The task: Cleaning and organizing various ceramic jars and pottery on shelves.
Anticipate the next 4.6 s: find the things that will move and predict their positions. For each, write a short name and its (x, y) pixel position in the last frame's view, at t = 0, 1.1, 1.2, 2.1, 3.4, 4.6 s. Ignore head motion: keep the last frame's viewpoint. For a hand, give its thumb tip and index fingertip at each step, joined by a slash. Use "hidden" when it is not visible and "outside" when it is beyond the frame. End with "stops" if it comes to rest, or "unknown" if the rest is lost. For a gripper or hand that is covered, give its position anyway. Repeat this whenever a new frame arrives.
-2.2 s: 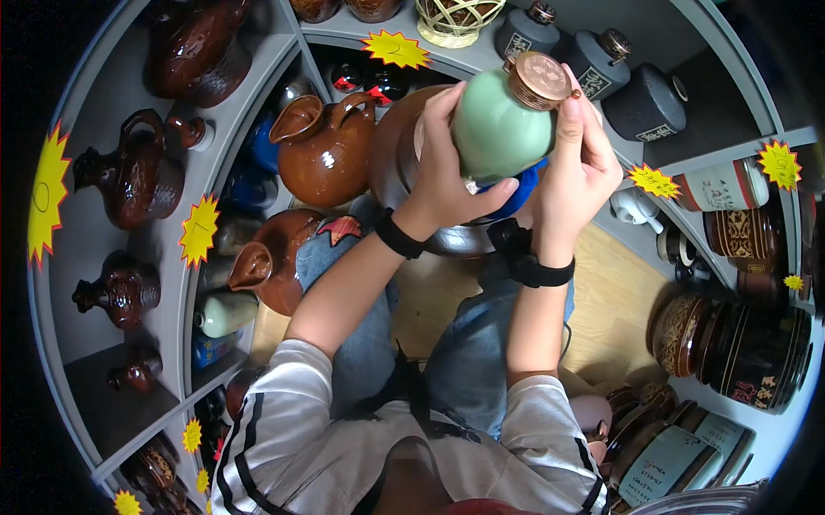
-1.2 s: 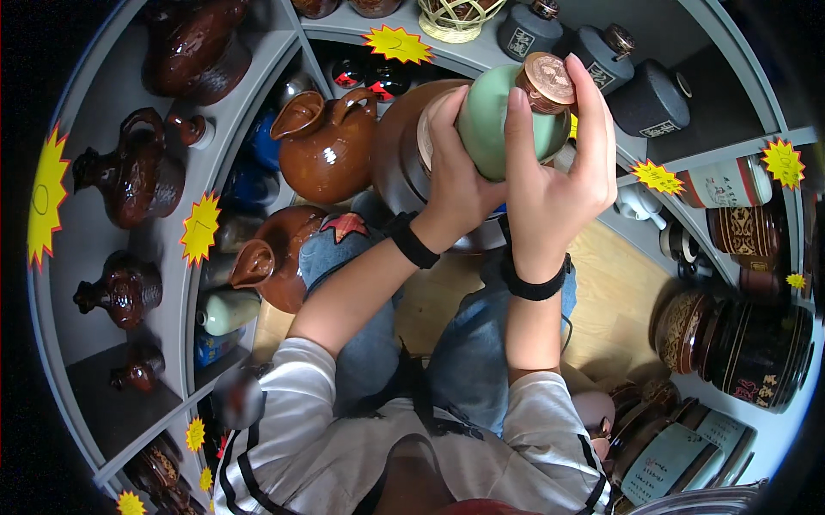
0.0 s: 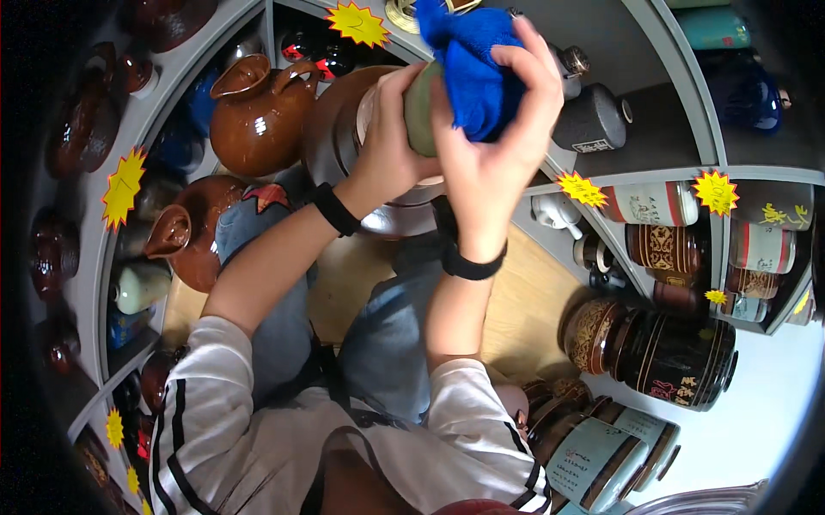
light green ceramic bottle with copper cap: (425, 109) (472, 109) (474, 111) (443, 140) (456, 121) (489, 163)
blue cleaning cloth: (477, 67) (580, 124) (582, 116) (477, 90) (508, 138) (563, 125)
left hand: (464, 152)/(420, 65) (478, 165)/(434, 68) (477, 163)/(436, 69) (475, 175)/(441, 82) (468, 185)/(457, 83) (478, 206)/(475, 110)
right hand: (456, 94)/(505, 45) (601, 138)/(589, 97) (569, 124)/(578, 82) (504, 89)/(541, 46) (495, 111)/(531, 72) (573, 127)/(585, 117)

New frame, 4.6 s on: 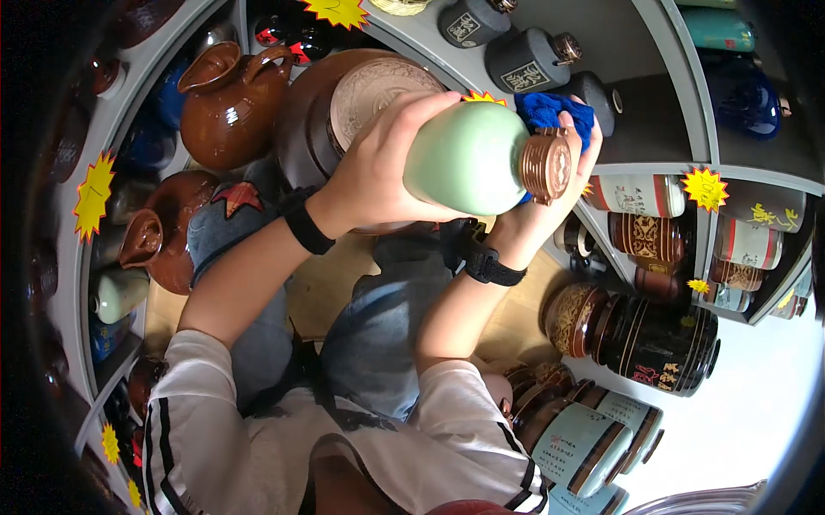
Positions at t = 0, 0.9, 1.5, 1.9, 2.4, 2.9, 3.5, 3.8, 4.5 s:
light green ceramic bottle with copper cap: (473, 157) (466, 105) (463, 108) (472, 109) (462, 98) (463, 97) (459, 88) (462, 86) (411, 53)
blue cleaning cloth: (554, 116) (541, 128) (541, 126) (557, 113) (539, 118) (543, 116) (492, 147) (454, 162) (439, 152)
left hand: (461, 201)/(459, 99) (442, 165)/(428, 66) (458, 172)/(429, 68) (453, 169)/(426, 73) (459, 166)/(425, 62) (450, 152)/(425, 54) (448, 153)/(433, 62) (439, 151)/(426, 57) (426, 89)/(393, 41)
right hand: (566, 119)/(579, 109) (562, 108)/(573, 97) (550, 110)/(565, 93) (567, 113)/(574, 93) (551, 109)/(568, 92) (560, 111)/(569, 90) (461, 151)/(508, 134) (454, 160)/(487, 156) (451, 146)/(467, 134)

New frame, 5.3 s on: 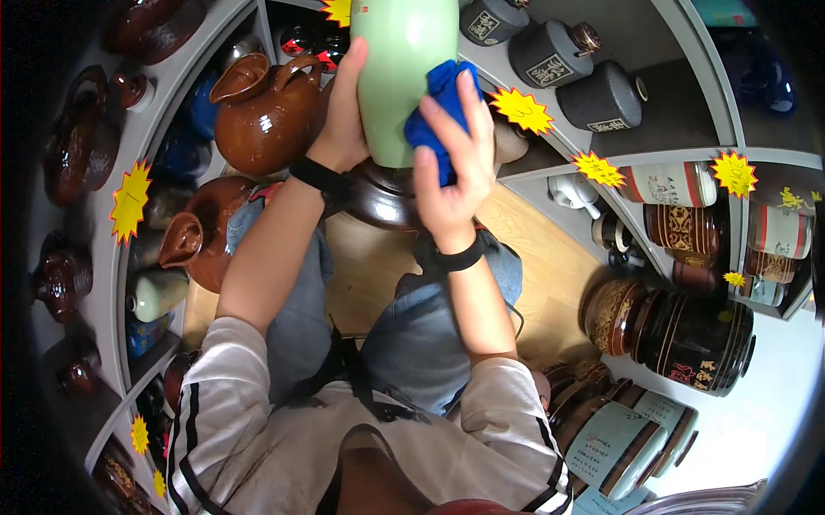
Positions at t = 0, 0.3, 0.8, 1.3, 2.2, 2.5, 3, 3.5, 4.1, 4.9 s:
light green ceramic bottle with copper cap: (402, 62) (413, 56) (452, 78) (449, 111) (421, 66) (421, 69) (408, 59) stops
blue cleaning cloth: (441, 116) (413, 127) (438, 84) (523, 92) (483, 118) (449, 121) (479, 173) (478, 129) (480, 132) (459, 136)
left hand: (354, 36)/(416, 41) (347, 37)/(422, 44) (406, 78)/(444, 76) (399, 85)/(450, 89) (403, 54)/(420, 48) (415, 61)/(423, 49) (389, 43)/(407, 41) (382, 44)/(399, 39) (400, 49)/(398, 38) (398, 48)/(396, 38)
right hand: (416, 145)/(419, 103) (384, 163)/(373, 133) (402, 127)/(395, 77) (537, 99)/(550, 57) (445, 113)/(512, 99) (425, 120)/(450, 105) (523, 128)/(492, 117) (506, 136)/(545, 88) (517, 126)/(550, 92) (471, 124)/(502, 125)

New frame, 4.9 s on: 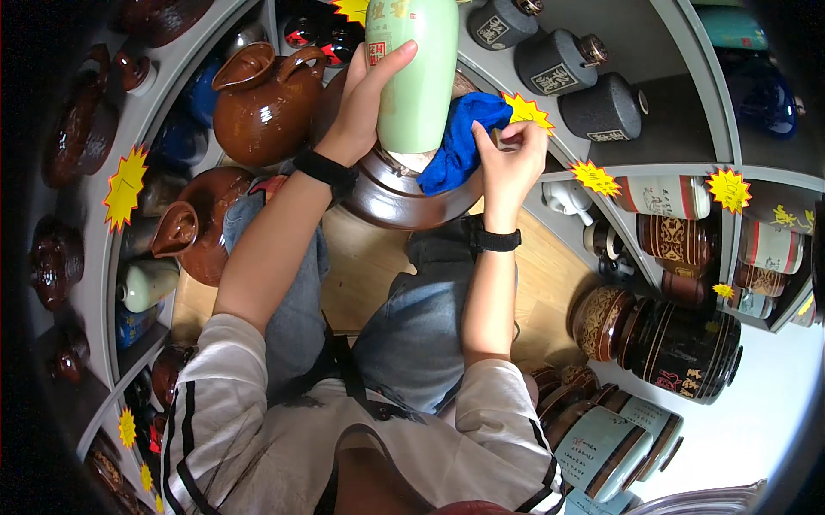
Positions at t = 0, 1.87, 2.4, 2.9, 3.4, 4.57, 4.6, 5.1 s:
light green ceramic bottle with copper cap: (412, 59) (462, 128) (447, 114) (422, 76) (455, 129) (422, 60) (419, 60) (434, 75)
blue cleaning cloth: (462, 139) (542, 125) (509, 108) (462, 163) (532, 132) (407, 161) (401, 173) (474, 126)
left hand: (411, 48)/(407, 37) (460, 95)/(477, 94) (454, 87)/(457, 68) (398, 35)/(438, 52) (453, 79)/(469, 85) (385, 29)/(435, 42) stops
right hand: (474, 128)/(505, 131) (541, 111)/(561, 107) (476, 132)/(496, 96) (459, 186)/(455, 159) (523, 117)/(542, 96) (409, 174)/(393, 148) (407, 181)/(390, 156) (438, 119)/(496, 80)

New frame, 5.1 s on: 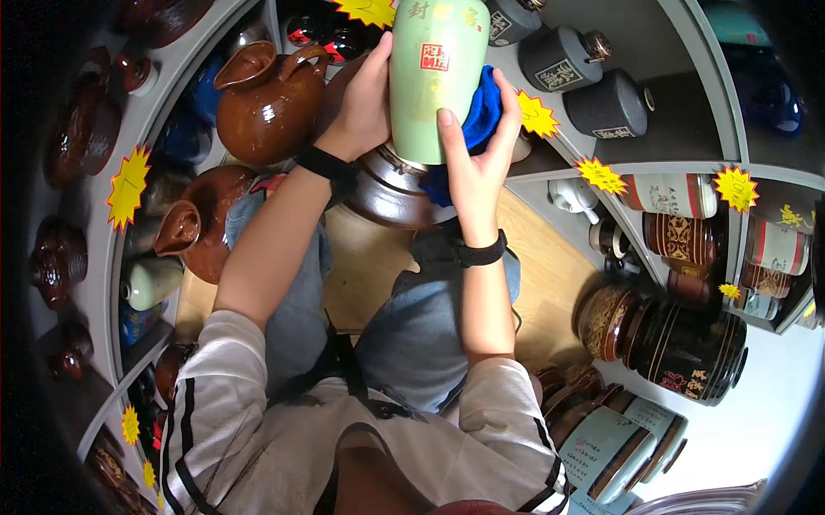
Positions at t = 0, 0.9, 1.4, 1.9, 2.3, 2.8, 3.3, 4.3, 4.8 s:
light green ceramic bottle with copper cap: (436, 71) (451, 114) (443, 101) (416, 67) (422, 77) (369, 48) (370, 63) (562, 92) (768, 91)
blue cleaning cloth: (477, 122) (511, 132) (450, 120) (431, 200) (451, 166) (455, 149) (444, 144) (466, 147) (455, 159)
left hand: (384, 28)/(436, 34) (437, 66)/(465, 77) (442, 66)/(463, 77) (393, 28)/(432, 44) (399, 31)/(436, 44) (309, 15)/(393, 17) (316, 37)/(385, 29) (402, 60)/(448, 50) (455, 140)/(463, 127)
right hand: (440, 115)/(498, 76) (526, 112)/(542, 102) (445, 133)/(445, 104) (437, 206)/(415, 194) (458, 147)/(451, 123) (486, 119)/(483, 97) (465, 119)/(470, 101) (485, 125)/(594, 108) (735, 61)/(777, 108)

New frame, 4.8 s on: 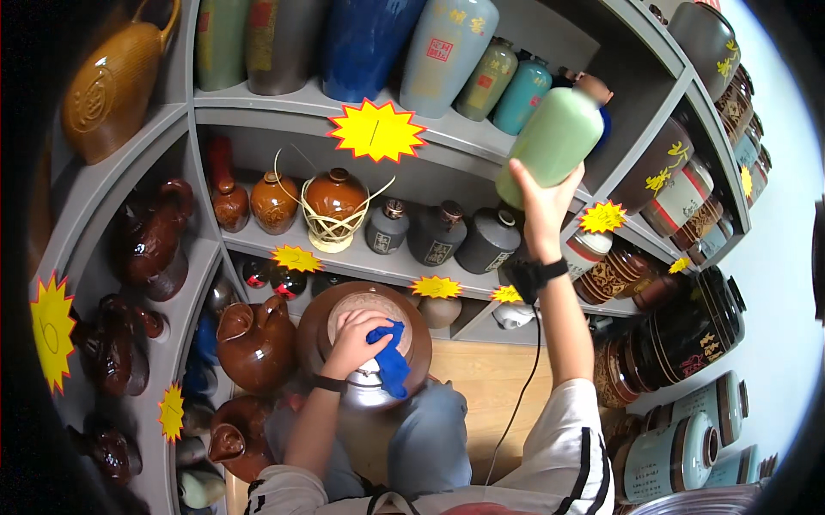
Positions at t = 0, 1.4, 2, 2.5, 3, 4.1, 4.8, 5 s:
light green ceramic bottle with copper cap: (554, 142) (512, 93) (500, 90) stops
round dark blue glazed jar: (602, 126) (602, 126) (602, 126) (602, 126) (575, 124) (574, 125) (568, 128) (567, 127)
right hand: (512, 163)/(567, 146) (471, 104)/(539, 103) (466, 110)/(527, 101) (544, 115)/(589, 127) (550, 132)/(606, 140) (548, 128)/(611, 143) (574, 85)/(588, 95) (577, 86)/(594, 95)

